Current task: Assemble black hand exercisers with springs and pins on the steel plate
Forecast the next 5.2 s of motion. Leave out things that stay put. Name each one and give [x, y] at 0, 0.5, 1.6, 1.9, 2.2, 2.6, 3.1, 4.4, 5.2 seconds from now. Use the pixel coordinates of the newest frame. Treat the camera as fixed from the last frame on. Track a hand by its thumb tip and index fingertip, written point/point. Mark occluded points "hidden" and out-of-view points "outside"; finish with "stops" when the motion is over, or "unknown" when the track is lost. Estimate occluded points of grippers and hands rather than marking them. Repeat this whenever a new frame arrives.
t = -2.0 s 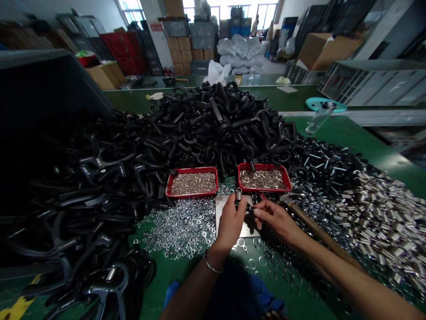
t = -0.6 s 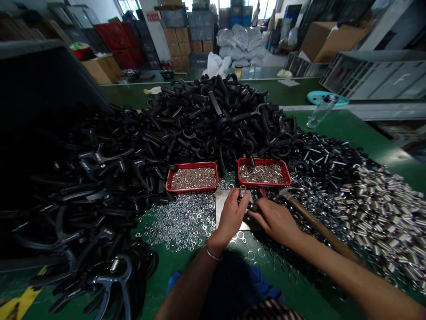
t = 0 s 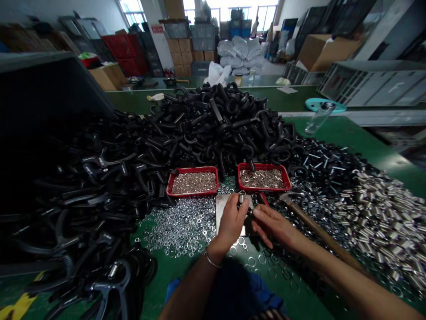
black hand exerciser with spring: [248, 210] [245, 209] [236, 214] [236, 214] [236, 214] [237, 215] [237, 215] [254, 211] [254, 237]
black curved exerciser handle: hidden hidden hidden hidden hidden hidden hidden [220, 163] [235, 229]
wooden-handled hammer: [315, 228] [315, 228] [314, 221] [308, 219] [310, 218] [298, 222] [281, 217] hidden [293, 246]
left hand: [245, 201]/[245, 205] [243, 199]/[243, 205] [252, 178]/[252, 180] [254, 176]/[256, 178] [241, 182]/[243, 178] [237, 205]/[237, 207] [246, 224]/[241, 197] [222, 156]/[224, 161] [241, 212]/[243, 216]
right hand: [252, 212]/[254, 222] [250, 220]/[252, 212] [309, 225]/[303, 218] [302, 220]/[301, 215] [305, 220]/[309, 222] [293, 228]/[290, 223] [277, 224]/[271, 217] [267, 210]/[262, 204] [256, 214]/[255, 218]

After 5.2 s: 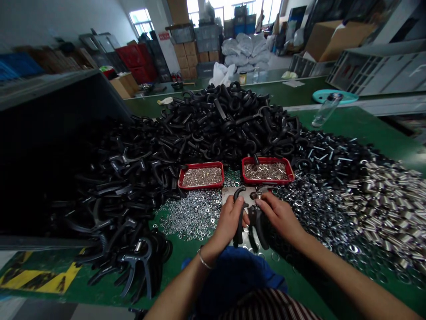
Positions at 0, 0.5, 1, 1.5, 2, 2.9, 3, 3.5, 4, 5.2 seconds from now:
black hand exerciser with spring: [257, 222] [261, 229] [258, 222] [242, 209] [244, 208] [244, 208] [244, 208] [244, 208] [245, 209] [243, 204]
black curved exerciser handle: [238, 213] [247, 208] [247, 206] hidden hidden hidden hidden hidden hidden hidden
wooden-handled hammer: [286, 222] [286, 222] [286, 222] [286, 222] [286, 222] [286, 222] [286, 222] [286, 222] [287, 223] [319, 215]
left hand: [243, 198]/[246, 203] [254, 205]/[252, 213] [252, 208]/[247, 205] [250, 207]/[240, 196] [255, 168]/[254, 170] [244, 176]/[245, 174] [240, 185]/[239, 183] [236, 197]/[236, 198] [242, 200]/[242, 202] [234, 205]/[234, 193]
right hand: [257, 200]/[257, 204] [257, 208]/[260, 214] [258, 206]/[260, 215] [254, 189]/[253, 187] [260, 169]/[261, 169] [253, 189]/[254, 192] [251, 190]/[252, 192] [250, 190]/[251, 192] [267, 202]/[271, 199] [293, 192]/[291, 190]

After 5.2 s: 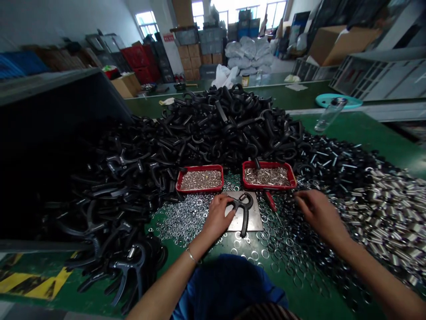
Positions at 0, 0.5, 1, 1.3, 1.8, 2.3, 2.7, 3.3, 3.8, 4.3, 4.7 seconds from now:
red-handled screwdriver: [272, 204] [272, 199] [254, 188] [254, 188] [240, 189] [255, 189] [243, 188] [269, 186] hidden hidden hidden
left hand: [233, 210]/[233, 198] [238, 216]/[236, 202] [239, 218]/[236, 204] [239, 218]/[236, 204] [239, 218]/[236, 205] [238, 218]/[237, 204] [239, 217]/[237, 204] [240, 220]/[238, 206] [194, 179]/[195, 181] unknown
right hand: [294, 199]/[292, 197] [269, 197]/[272, 193] [250, 189]/[252, 190] [248, 189]/[251, 190] [240, 180]/[238, 185] [247, 192]/[251, 191] [236, 200]/[239, 197] [265, 192]/[266, 195] [222, 183]/[222, 185] [208, 178]/[206, 179] [208, 170]/[208, 171]

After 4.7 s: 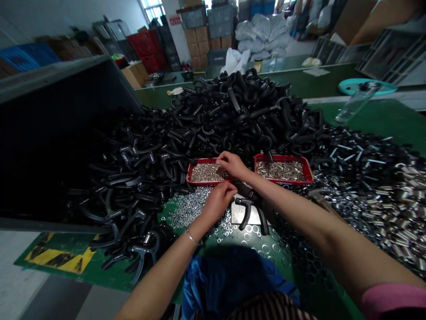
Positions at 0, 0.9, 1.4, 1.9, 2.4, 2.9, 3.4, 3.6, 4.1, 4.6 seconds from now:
wooden-handled hammer: [338, 219] [338, 219] [338, 219] [338, 219] [338, 219] [338, 219] [338, 219] [356, 232] [356, 217] [280, 211]
left hand: [234, 190]/[235, 190] [251, 204]/[251, 202] [251, 204]/[251, 203] [256, 212]/[258, 211] [260, 210]/[259, 211] [252, 199]/[250, 199] [253, 202]/[251, 203] [254, 205]/[253, 201] [211, 169]/[212, 170] [228, 178]/[230, 176]
right hand: [220, 162]/[219, 163] [257, 204]/[255, 204] [256, 204]/[255, 206] [262, 208]/[253, 202] [288, 232]/[276, 225] [279, 238]/[267, 232] [290, 238]/[279, 231] [329, 225]/[325, 216] [346, 223]/[352, 220] [281, 214]/[281, 216]

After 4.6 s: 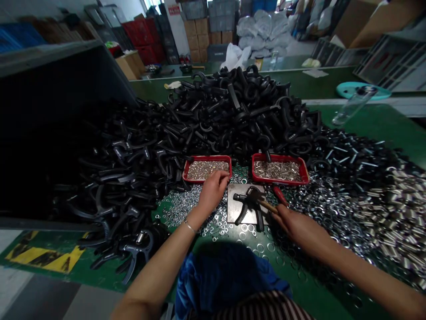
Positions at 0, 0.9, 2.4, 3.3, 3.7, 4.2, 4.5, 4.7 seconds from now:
black hand exerciser with spring: [250, 207] [255, 209] [257, 212] [253, 207] [252, 210] [246, 216] [153, 250] [129, 261]
wooden-handled hammer: [277, 212] [306, 219] [304, 223] [296, 199] [284, 213] hidden hidden hidden
left hand: [225, 177]/[227, 175] [256, 192]/[257, 194] [261, 197]/[258, 197] [264, 218]/[261, 210] [262, 225]/[247, 213] [254, 233]/[239, 216] [159, 272]/[146, 250] [123, 283]/[111, 265]
right hand: [277, 215]/[277, 216] [299, 219]/[300, 230] [298, 224]/[296, 230] [289, 204]/[289, 208] [279, 216]/[279, 215] unknown

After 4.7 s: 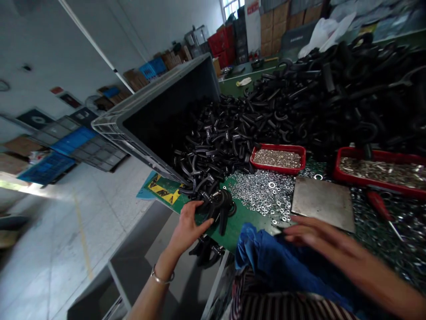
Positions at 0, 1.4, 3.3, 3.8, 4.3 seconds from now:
black hand exerciser with spring: [213, 206] [220, 239] hidden hidden hidden
stack of black hand exercisers: [221, 213] [224, 223] [165, 248] [190, 241] [187, 241]
left hand: [211, 217]/[204, 203] [233, 252]/[230, 227] [164, 256]/[170, 250] [192, 233]/[192, 231] [190, 229]/[189, 226]

